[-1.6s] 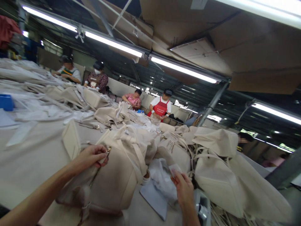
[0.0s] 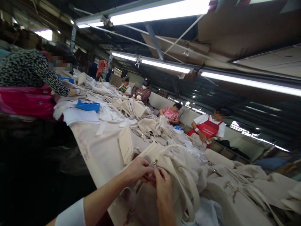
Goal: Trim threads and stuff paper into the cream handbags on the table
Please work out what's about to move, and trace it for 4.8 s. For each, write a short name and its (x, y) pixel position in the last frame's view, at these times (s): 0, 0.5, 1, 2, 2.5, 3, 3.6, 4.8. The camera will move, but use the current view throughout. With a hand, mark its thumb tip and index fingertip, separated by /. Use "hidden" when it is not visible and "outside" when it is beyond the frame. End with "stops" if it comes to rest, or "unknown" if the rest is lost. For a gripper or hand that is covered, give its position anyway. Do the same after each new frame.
left hand: (158, 171)/(152, 175) (155, 169)/(151, 171) (151, 168)/(148, 171) (152, 170)/(151, 169) (154, 167)/(149, 169) (155, 166)/(151, 170) (150, 167)/(153, 174) unknown
right hand: (153, 167)/(151, 169) (154, 170)/(151, 167) (154, 166)/(151, 168) (154, 170)/(153, 168) (155, 166)/(153, 167) (154, 164)/(156, 166) (155, 163)/(156, 165) outside

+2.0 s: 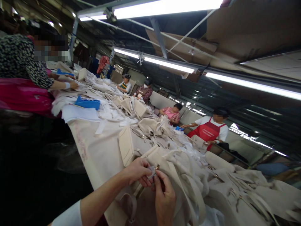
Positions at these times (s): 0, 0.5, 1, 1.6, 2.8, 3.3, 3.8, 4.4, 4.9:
left hand: (154, 176)/(153, 175) (156, 172)/(151, 174) (157, 171)/(152, 175) (152, 173)/(155, 180) unknown
right hand: (157, 176)/(155, 173) (157, 172)/(154, 172) (157, 169)/(158, 171) (158, 168)/(158, 169) outside outside outside (154, 173)/(157, 183) (155, 173)/(156, 182)

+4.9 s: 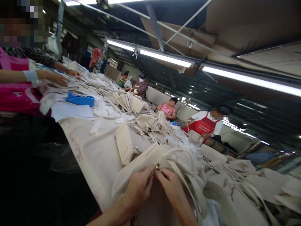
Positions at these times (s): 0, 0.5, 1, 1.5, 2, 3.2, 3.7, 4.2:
cream handbag with gold zipper pull: (155, 187) (156, 190) (157, 189) (157, 189) (157, 188) hidden hidden (193, 137)
left hand: (154, 177)/(160, 171) (156, 173)/(152, 176) (158, 173)/(148, 174) (154, 177)/(150, 181) (156, 176)/(149, 177) unknown
right hand: (156, 172)/(157, 181) (154, 173)/(153, 182) (157, 173)/(157, 170) (154, 171)/(158, 173) (154, 172)/(155, 171) unknown

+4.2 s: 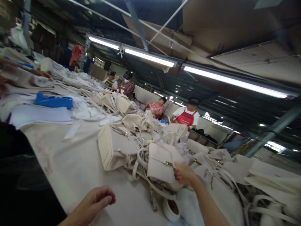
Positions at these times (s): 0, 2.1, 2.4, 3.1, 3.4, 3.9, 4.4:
cream handbag with buckled flap: (164, 164) outside outside (172, 218) (173, 219) (168, 216) (172, 221)
left hand: (115, 198)/(114, 203) (137, 190)/(134, 181) (139, 194)/(138, 187) outside outside outside outside
right hand: (169, 162)/(175, 167) outside outside outside outside outside outside

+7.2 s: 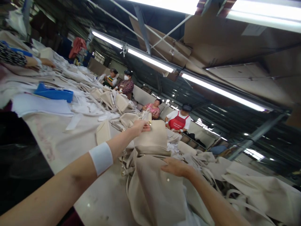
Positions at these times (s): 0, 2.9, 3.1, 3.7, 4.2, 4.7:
cream handbag with buckled flap: (155, 176) (136, 190) (138, 200) (135, 196) (138, 199) (139, 198)
left hand: (150, 121)/(150, 121) outside (146, 193)/(157, 181) (158, 207)/(166, 206) (164, 192)/(165, 200) (165, 192)/(167, 199)
right hand: (163, 169)/(163, 172) (165, 198)/(162, 185) (151, 214)/(149, 205) (161, 198)/(157, 199) (174, 201)/(169, 203) (177, 202)/(171, 195)

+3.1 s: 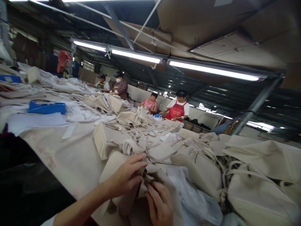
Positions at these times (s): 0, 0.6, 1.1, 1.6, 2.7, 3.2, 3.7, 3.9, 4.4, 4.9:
cream handbag with buckled flap: (134, 185) (132, 183) (134, 184) (135, 183) (133, 182) stops
left hand: (140, 178)/(149, 166) (153, 188)/(161, 185) (158, 174)/(159, 181) (158, 173)/(159, 179) (159, 176)/(161, 185) (159, 179)/(160, 189) (160, 184)/(160, 191) (160, 186)/(161, 191) (158, 176)/(159, 185) (158, 177)/(159, 186)
right hand: (149, 195)/(146, 188) (157, 180)/(154, 182) (167, 179)/(163, 182) (170, 180)/(166, 176) (168, 184)/(164, 182) (162, 178)/(161, 180) (162, 179)/(162, 187) (161, 179)/(163, 188) (168, 183)/(167, 178) (164, 178)/(163, 186)

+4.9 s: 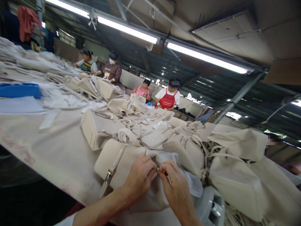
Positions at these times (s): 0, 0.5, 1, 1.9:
left hand: (154, 167)/(156, 175) (156, 165)/(156, 173) (154, 166)/(156, 173) (154, 163)/(157, 166)
right hand: (161, 168)/(160, 176) (166, 181)/(164, 179) (162, 169)/(158, 169) unknown

